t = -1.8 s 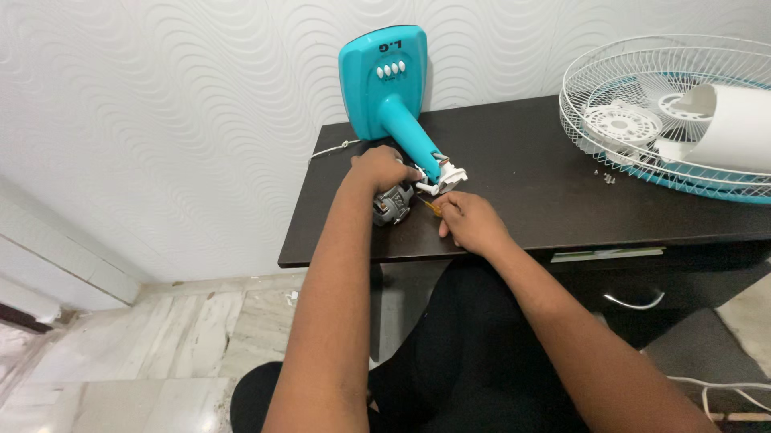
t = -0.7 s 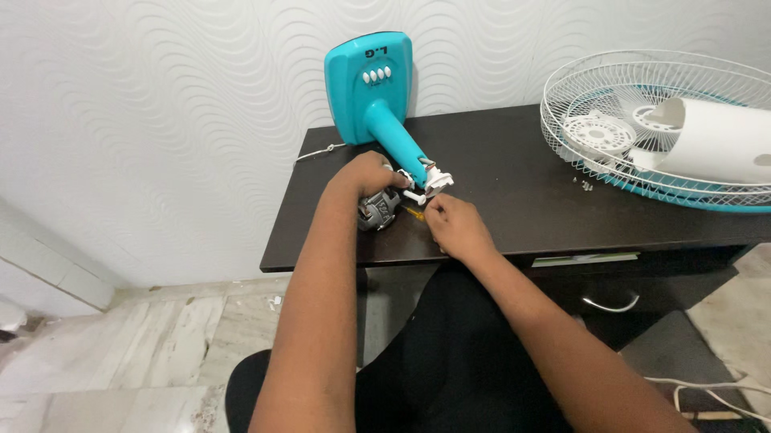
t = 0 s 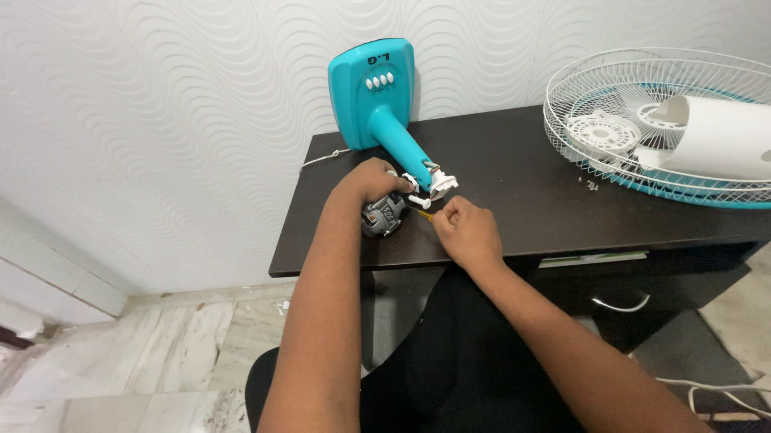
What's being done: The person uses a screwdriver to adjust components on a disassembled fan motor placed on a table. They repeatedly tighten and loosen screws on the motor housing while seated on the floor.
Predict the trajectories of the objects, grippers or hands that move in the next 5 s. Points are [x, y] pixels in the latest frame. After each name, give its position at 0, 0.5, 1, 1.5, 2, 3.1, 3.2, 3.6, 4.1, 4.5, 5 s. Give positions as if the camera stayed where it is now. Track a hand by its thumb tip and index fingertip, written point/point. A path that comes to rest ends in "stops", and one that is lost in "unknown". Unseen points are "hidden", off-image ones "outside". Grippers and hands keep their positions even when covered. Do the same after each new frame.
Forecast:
right hand: [439, 215]/[445, 222] [439, 210]/[445, 211] [436, 209]/[440, 211] [434, 212]/[438, 213] [435, 212]/[440, 215] [434, 216]/[438, 218] [433, 221]/[436, 213] [431, 213]/[436, 225] [424, 222]/[432, 218] [429, 218]/[441, 222] [432, 212]/[442, 221]

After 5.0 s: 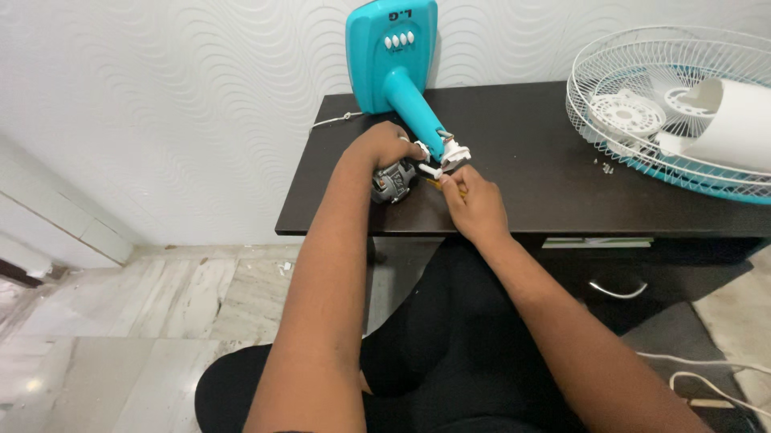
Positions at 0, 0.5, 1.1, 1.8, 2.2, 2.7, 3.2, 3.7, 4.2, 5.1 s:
right hand: [443, 179]/[452, 189] [440, 174]/[451, 175] [448, 164]/[449, 179] [443, 176]/[446, 172] [448, 174]/[454, 182] [443, 170]/[453, 186] [432, 189]/[444, 181] [438, 193]/[449, 186] [437, 178]/[446, 184] [440, 175]/[450, 193]

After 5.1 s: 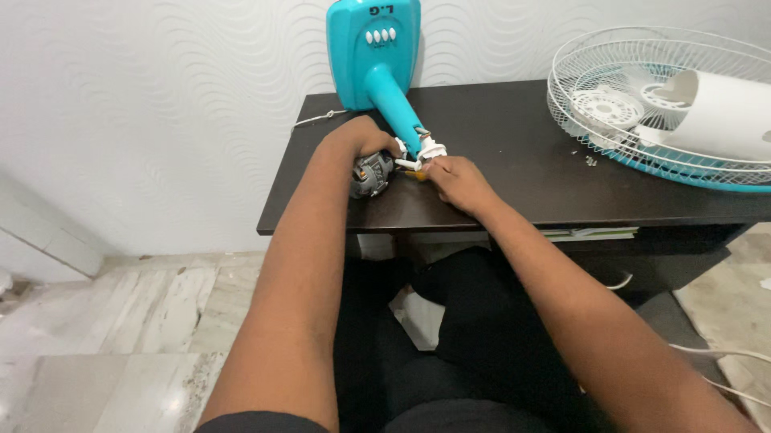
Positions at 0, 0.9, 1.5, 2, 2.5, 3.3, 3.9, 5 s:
right hand: [424, 167]/[433, 185] [423, 180]/[433, 176] [413, 175]/[419, 163] [413, 177]/[424, 169] [416, 176]/[428, 171] [417, 173]/[427, 170] [412, 177]/[433, 175] [418, 174]/[428, 176]

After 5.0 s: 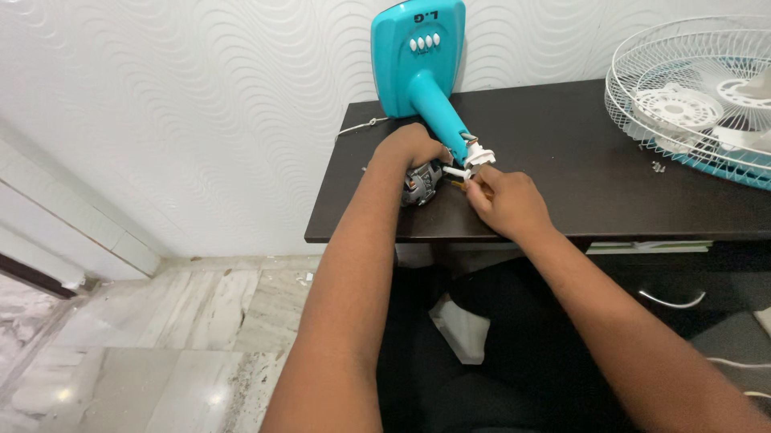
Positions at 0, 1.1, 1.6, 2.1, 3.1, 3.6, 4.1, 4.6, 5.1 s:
yellow-handled screwdriver: [464, 186] [465, 187] [471, 190] [473, 184] [472, 186] [477, 182] stops

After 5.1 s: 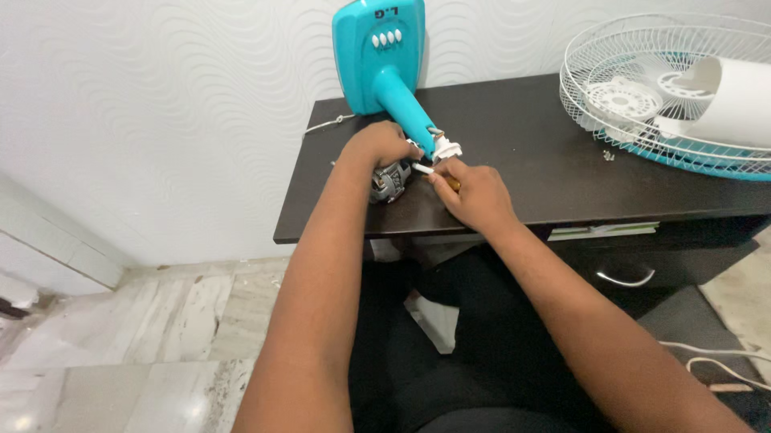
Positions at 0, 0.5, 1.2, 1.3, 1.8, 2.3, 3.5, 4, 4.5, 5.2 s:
left hand: [418, 158]/[408, 149] [415, 161]/[409, 157] [416, 161]/[406, 156] [416, 163]/[405, 157] [416, 163]/[406, 152] [416, 165]/[408, 156] [417, 164]/[406, 157] [417, 163]/[406, 158] [409, 135]/[400, 144] [407, 139]/[403, 145]

